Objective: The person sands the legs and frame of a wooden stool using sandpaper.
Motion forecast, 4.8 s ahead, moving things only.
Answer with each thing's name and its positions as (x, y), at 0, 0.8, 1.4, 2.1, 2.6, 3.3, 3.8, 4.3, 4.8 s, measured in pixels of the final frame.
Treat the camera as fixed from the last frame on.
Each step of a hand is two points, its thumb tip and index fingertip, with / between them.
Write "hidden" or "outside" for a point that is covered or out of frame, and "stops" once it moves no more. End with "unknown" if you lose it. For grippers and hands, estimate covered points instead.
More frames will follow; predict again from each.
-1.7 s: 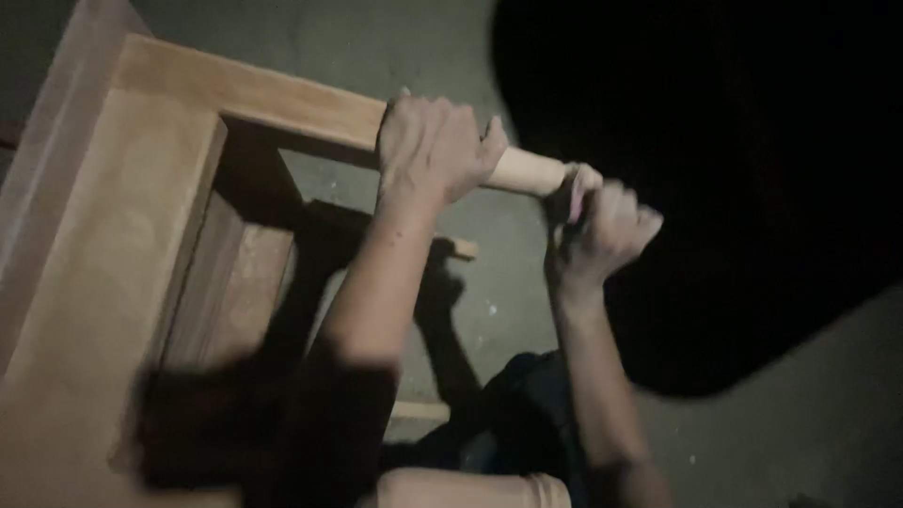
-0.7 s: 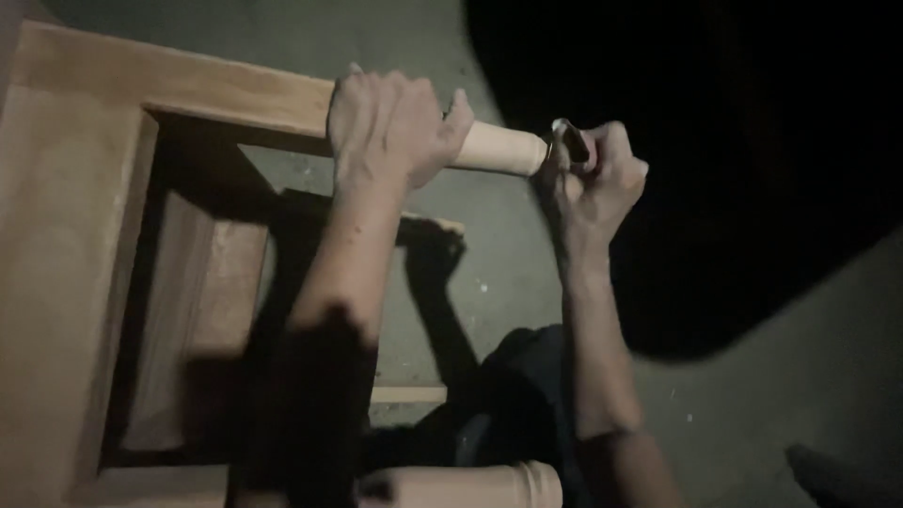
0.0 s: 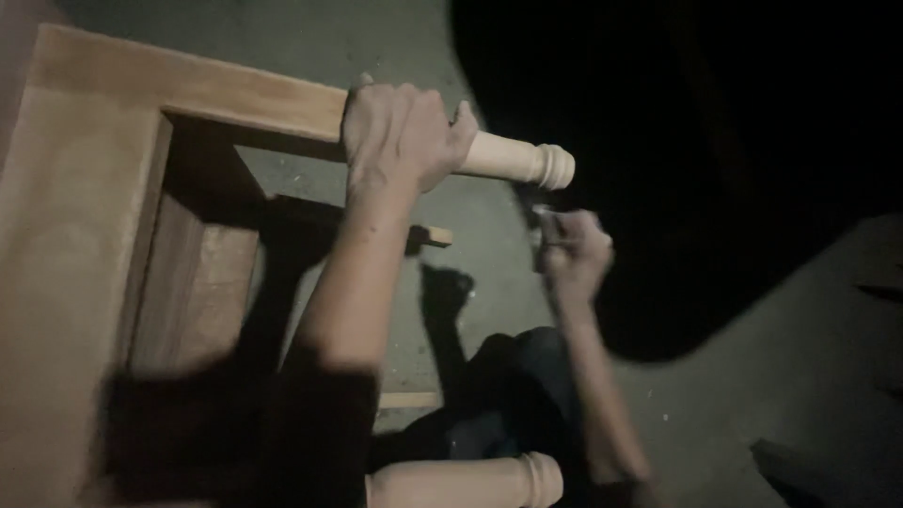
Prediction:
folded reddish sandpaper: (545, 229) (526, 164) (542, 181) (570, 178) (562, 158) (593, 167) (565, 151) (564, 145) (550, 204)
left hand: (462, 104)/(418, 137) (447, 97)/(397, 135) (439, 91)/(396, 132) (450, 98)/(398, 126) (452, 96)/(407, 115) (454, 100)/(402, 125) (462, 101)/(411, 134) stops
right hand: (552, 218)/(569, 228) (549, 172)/(550, 142) (544, 193)/(543, 179) (571, 182)/(579, 146) (558, 167)/(565, 147) (584, 164)/(594, 156) (545, 153)/(562, 174) (553, 152)/(566, 156) (538, 187)/(551, 205)

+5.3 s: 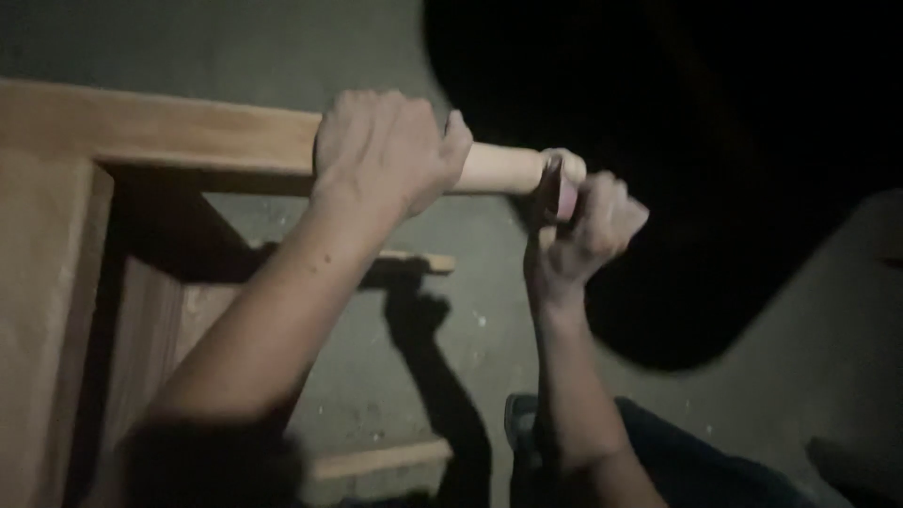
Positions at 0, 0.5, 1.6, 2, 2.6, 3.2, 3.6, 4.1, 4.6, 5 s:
folded reddish sandpaper: (560, 193) (569, 151) (542, 233) (559, 172) (545, 236) (542, 216) (548, 210) (556, 208) (553, 194) (555, 199)
right hand: (538, 202)/(573, 199) (562, 153)/(593, 166) (536, 223)/(544, 224) (551, 168)/(583, 174) (533, 230)/(544, 223) (543, 193)/(554, 199) (540, 197)/(549, 192) (537, 218)/(562, 186) (548, 181)/(556, 180) (544, 186)/(558, 185)

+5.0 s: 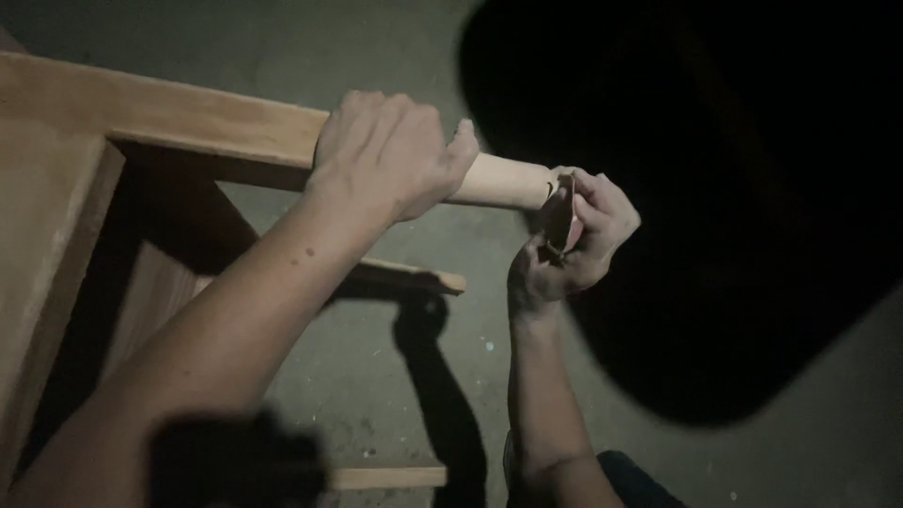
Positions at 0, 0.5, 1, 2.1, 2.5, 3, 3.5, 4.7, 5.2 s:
folded reddish sandpaper: (564, 217) (590, 243) (558, 237) (553, 249) (564, 239) (562, 247) (563, 242) (548, 254) (568, 217)
right hand: (553, 203)/(568, 203) (617, 231)/(620, 221) (553, 219)/(568, 218) (567, 210)/(583, 203) (559, 212)/(571, 215) (564, 209)/(577, 215) (550, 213)/(563, 228) (574, 210)/(583, 226) (559, 188)/(571, 206)

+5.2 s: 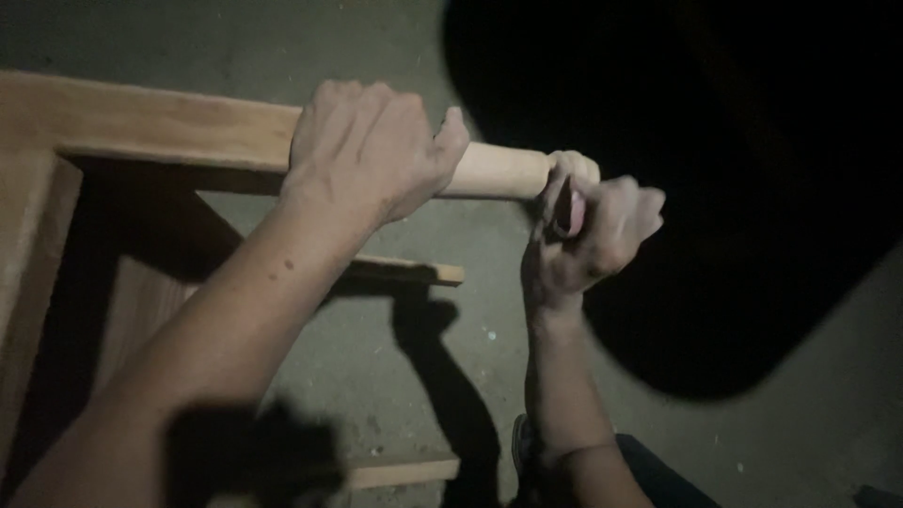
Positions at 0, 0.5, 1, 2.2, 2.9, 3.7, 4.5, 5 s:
folded reddish sandpaper: (569, 207) (566, 206) (615, 226) (568, 251) (584, 165) (548, 256) (570, 197) (599, 221)
left hand: (452, 121)/(392, 171) (452, 117)/(390, 156) (456, 117)/(397, 158) (455, 115)/(398, 150) (458, 114)/(395, 159) (454, 121)/(393, 154) (444, 117)/(385, 169) (362, 110)/(352, 71)
right hand: (558, 177)/(571, 196) (561, 176)/(577, 206) (584, 210)/(586, 219) (561, 240)/(572, 240) (562, 182)/(592, 192) (519, 249)/(545, 231) (553, 189)/(593, 182) (593, 214)/(593, 198)

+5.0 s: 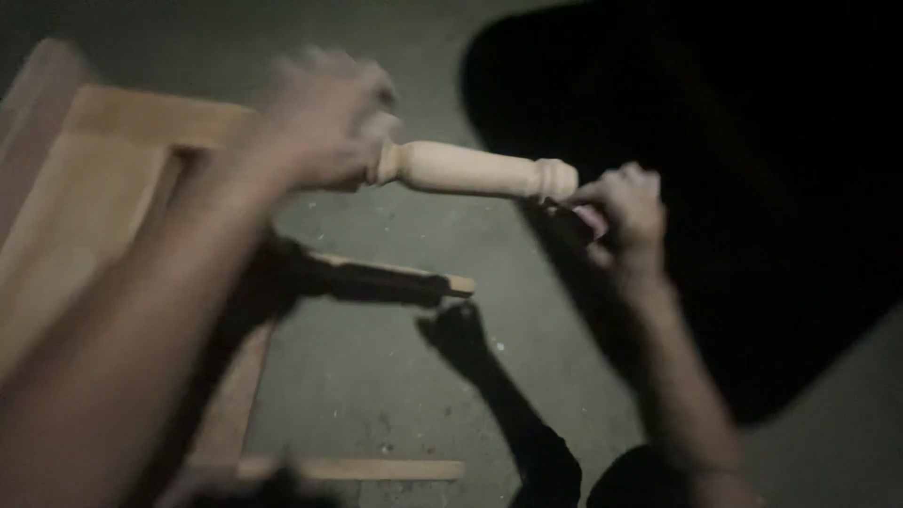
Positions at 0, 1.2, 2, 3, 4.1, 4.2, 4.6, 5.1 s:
folded reddish sandpaper: (581, 222) (511, 165) (464, 196) (462, 185) (599, 189) (535, 172) (497, 170) (552, 174)
left hand: (386, 127)/(380, 99) (114, 205)/outside (93, 203)/outside (123, 195)/outside (116, 201)/outside (110, 192)/outside (108, 185)/(12, 141) (112, 195)/(20, 150)
right hand: (576, 216)/(576, 202) (520, 184)/(523, 154) (464, 210)/(458, 187) (448, 196)/(475, 161) (621, 184)/(609, 166) (549, 163)/(550, 154) (522, 159)/(527, 145) (550, 165)/(556, 153)

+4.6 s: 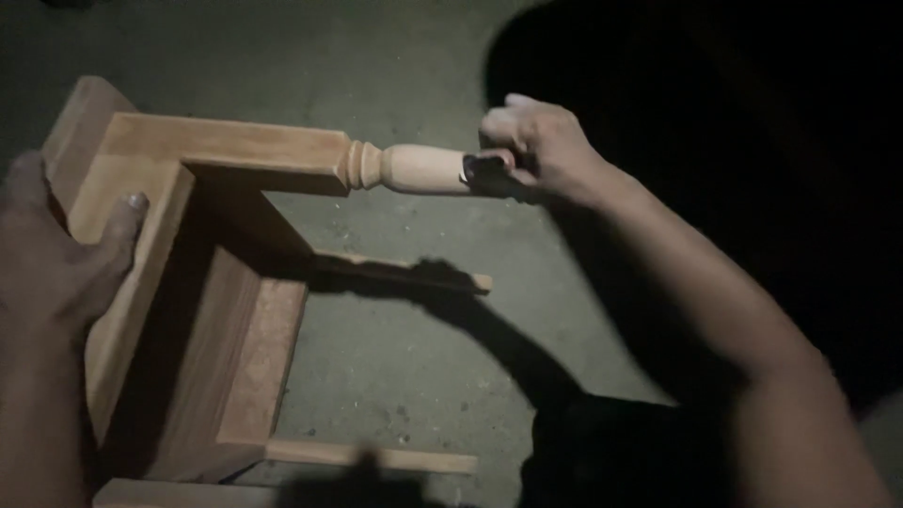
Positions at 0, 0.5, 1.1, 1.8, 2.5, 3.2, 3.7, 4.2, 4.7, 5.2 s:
folded reddish sandpaper: (488, 168) (542, 170) (449, 166) (554, 170) (399, 162) (406, 167) (389, 170) (445, 172) (404, 151) (382, 162)
left hand: (133, 196)/(58, 163) (138, 204)/(65, 170) (134, 198)/(60, 166) (135, 197)/(66, 165) (139, 211)/(19, 168) (139, 203)/(22, 164) (139, 213)/(16, 171) (145, 217)/(25, 176) (133, 210)/(10, 164) (124, 204)/(20, 167)
right hand: (513, 156)/(516, 142) (540, 161)/(545, 149) (452, 157)/(465, 144) (557, 160)/(548, 146) (423, 142)/(425, 144) (411, 130)/(434, 161) (393, 164)/(406, 152) (452, 132)/(464, 167) (410, 112)/(418, 109) (373, 165)/(401, 143)

